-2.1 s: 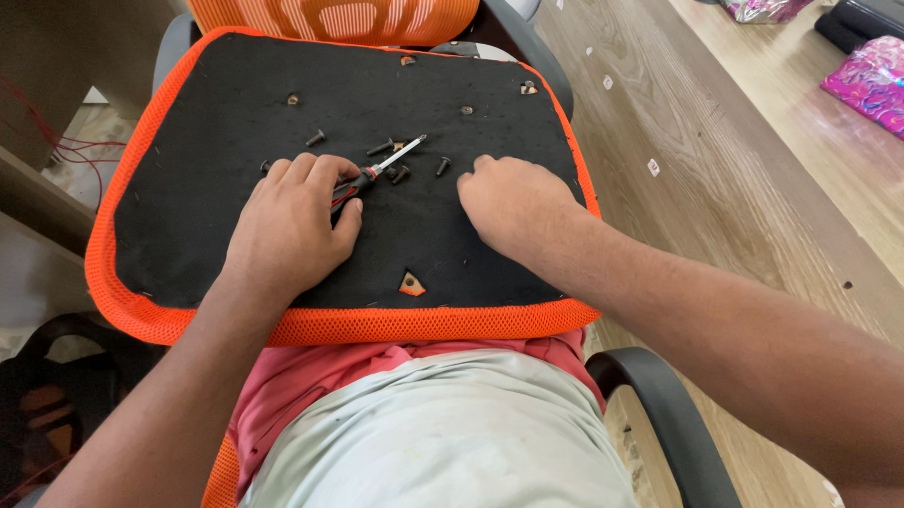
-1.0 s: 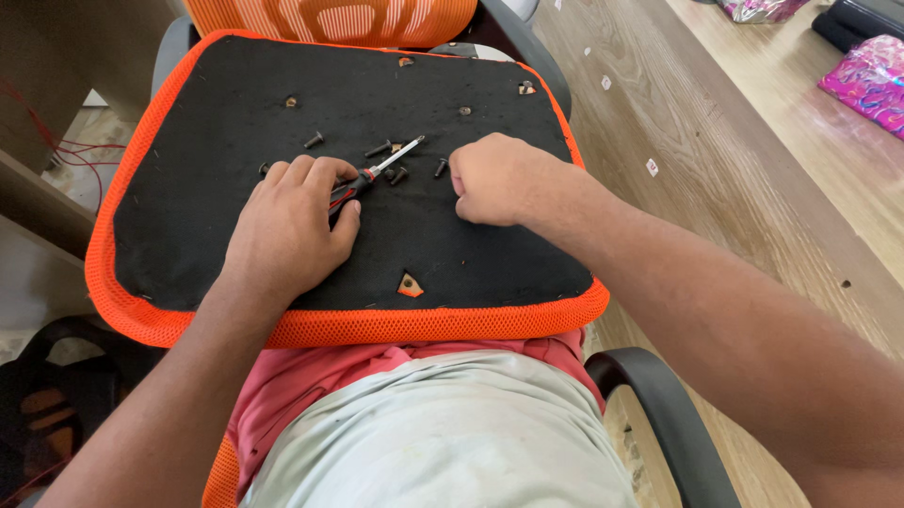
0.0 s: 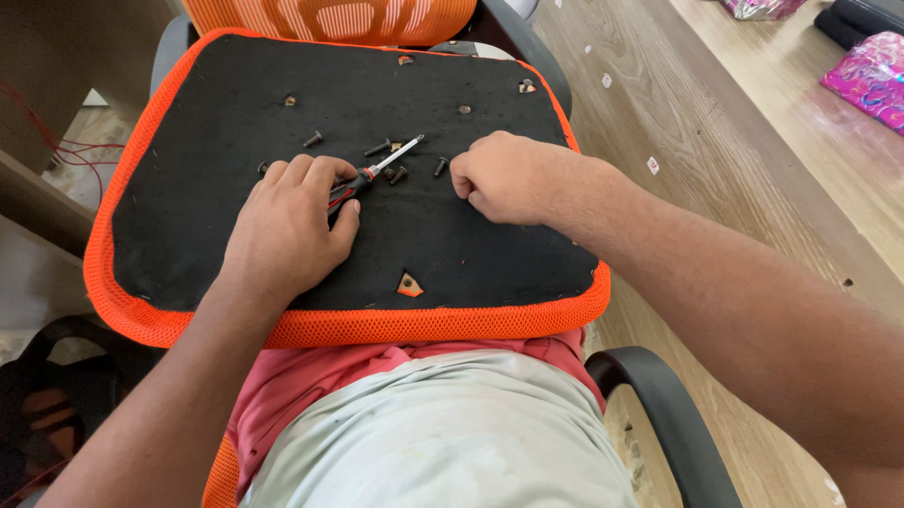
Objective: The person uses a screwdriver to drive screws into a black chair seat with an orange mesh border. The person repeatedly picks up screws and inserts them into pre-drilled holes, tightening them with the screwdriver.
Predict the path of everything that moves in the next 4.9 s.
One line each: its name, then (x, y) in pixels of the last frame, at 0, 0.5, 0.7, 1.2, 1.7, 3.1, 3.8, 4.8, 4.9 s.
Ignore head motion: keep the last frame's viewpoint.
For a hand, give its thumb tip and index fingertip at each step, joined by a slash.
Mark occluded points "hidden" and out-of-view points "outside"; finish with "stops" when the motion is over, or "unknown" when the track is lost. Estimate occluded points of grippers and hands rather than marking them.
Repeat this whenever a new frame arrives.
dark metal screw: hidden hidden hidden hidden hidden (408, 128) (361, 113) stops
left hand: (355, 207)/(346, 178) (356, 206)/(347, 177) (355, 205)/(347, 176) (354, 206)/(346, 177) (355, 207)/(347, 178) (354, 208)/(346, 179) (325, 173)/(330, 161) (357, 199)/(344, 189) (354, 202)/(341, 192)
right hand: (481, 195)/(473, 195) (481, 202)/(463, 183) (486, 205)/(482, 200) (488, 209)/(473, 199) (488, 202)/(485, 197) (432, 126)/(432, 116) (393, 200)/(383, 161) (430, 167)/(413, 148) (430, 169)/(421, 140)

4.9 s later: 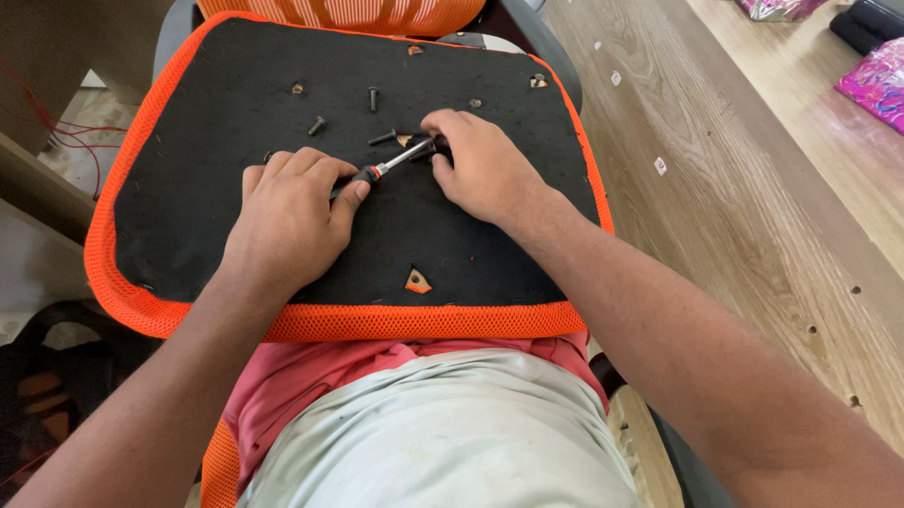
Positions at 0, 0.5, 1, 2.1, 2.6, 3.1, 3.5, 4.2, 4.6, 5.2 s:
red and black screwdriver: (370, 174) (351, 158) (352, 159) stops
dark metal screw: hidden (411, 142) hidden (454, 155) (490, 183) (480, 178) (484, 177) (492, 182) stops
left hand: (362, 190)/(349, 181) (343, 174)/(331, 171) (346, 173)/(331, 170) (346, 175)/(331, 170) stops
right hand: (439, 159)/(430, 130) (412, 160)/(414, 135) (397, 151)/(409, 145) (443, 168)/(452, 151) (483, 195)/(492, 179) (472, 188)/(476, 166) (478, 192)/(486, 168) (484, 194)/(495, 177) (478, 193)/(485, 173) (478, 199)/(479, 175)

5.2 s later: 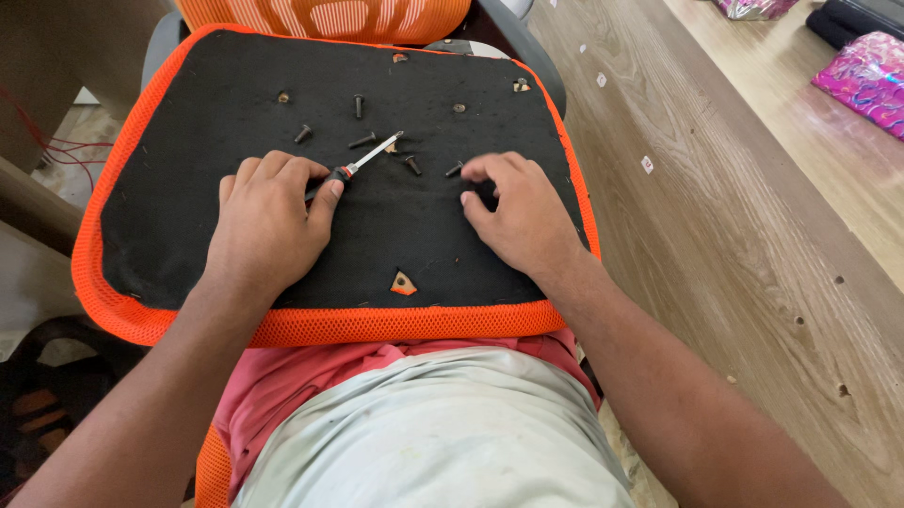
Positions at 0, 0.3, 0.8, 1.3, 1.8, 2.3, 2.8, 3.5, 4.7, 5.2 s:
red and black screwdriver: (343, 172) (381, 189) (417, 163) (508, 113) (505, 117) (509, 116) (486, 114) (500, 113) (484, 113) (488, 112)
left hand: (339, 186)/(323, 176) (368, 210)/(359, 189) (367, 205)/(368, 126) (366, 220)/(370, 209) stops
right hand: (466, 202)/(467, 178) (417, 206)/(397, 169) (447, 168)/(431, 158) (493, 147)/(482, 139) (488, 150)/(483, 141) (487, 149)/(482, 141) (467, 167)/(469, 161) (467, 160)/(470, 155) (473, 161)/(466, 151) (477, 162)/(462, 146)

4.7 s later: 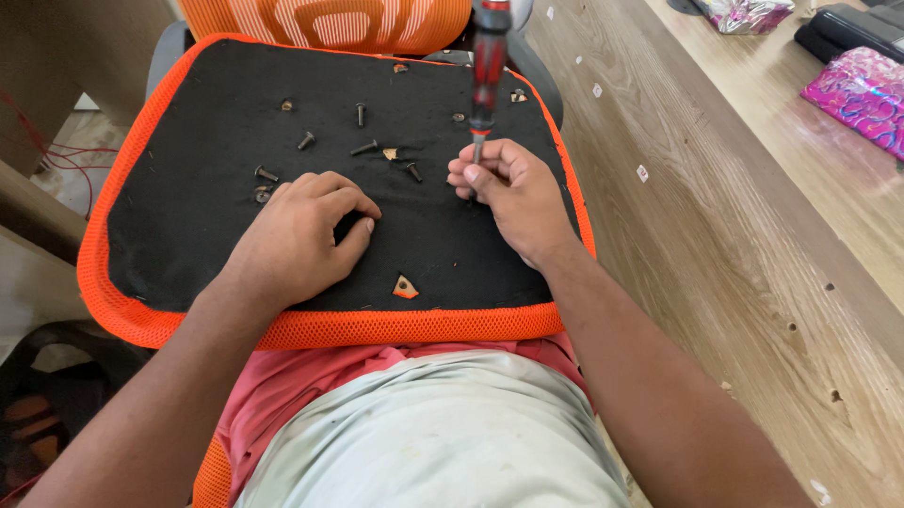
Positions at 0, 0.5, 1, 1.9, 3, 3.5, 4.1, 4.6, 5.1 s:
red and black screwdriver: (482, 120) (485, 119) (501, 120) (480, 124) (466, 117) (471, 116) (497, 115) (482, 111) (483, 114)
left hand: (367, 228)/(371, 216) (367, 230)/(371, 217) (395, 208)/(381, 202) (403, 177)/(383, 184) (396, 170)/(377, 176) stops
right hand: (470, 167)/(464, 157) (474, 167)/(460, 152) (479, 164)/(463, 147) (469, 165)/(463, 156) (452, 159)/(467, 159) (456, 153)/(463, 153) (465, 157)/(470, 153) stops

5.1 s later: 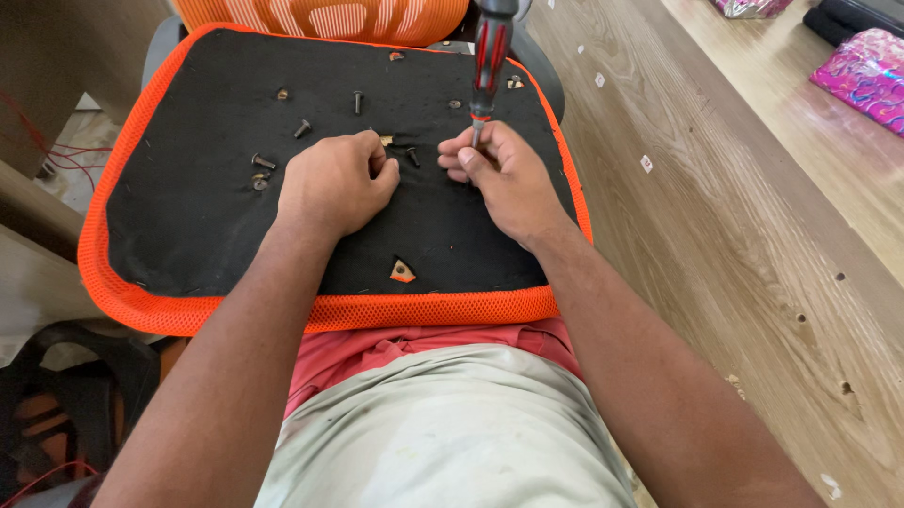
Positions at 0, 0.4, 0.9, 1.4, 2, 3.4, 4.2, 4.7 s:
red and black screwdriver: (482, 106) (483, 108) (475, 105) (460, 106) (497, 107) (477, 98) (483, 105) (467, 102)

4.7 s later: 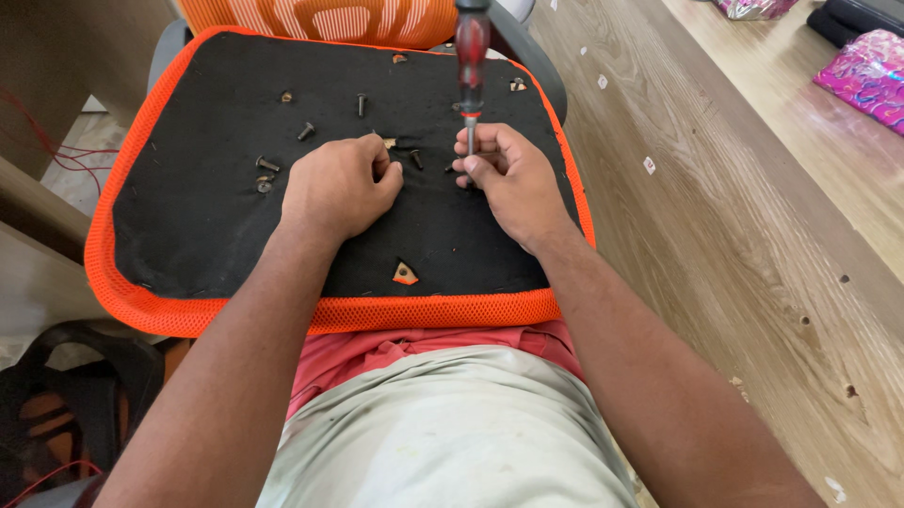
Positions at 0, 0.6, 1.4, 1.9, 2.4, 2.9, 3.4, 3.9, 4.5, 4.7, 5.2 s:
red and black screwdriver: (470, 103) (496, 109) (477, 109) (488, 105) (483, 104) (484, 105) (498, 102) (494, 110) (488, 105) stops

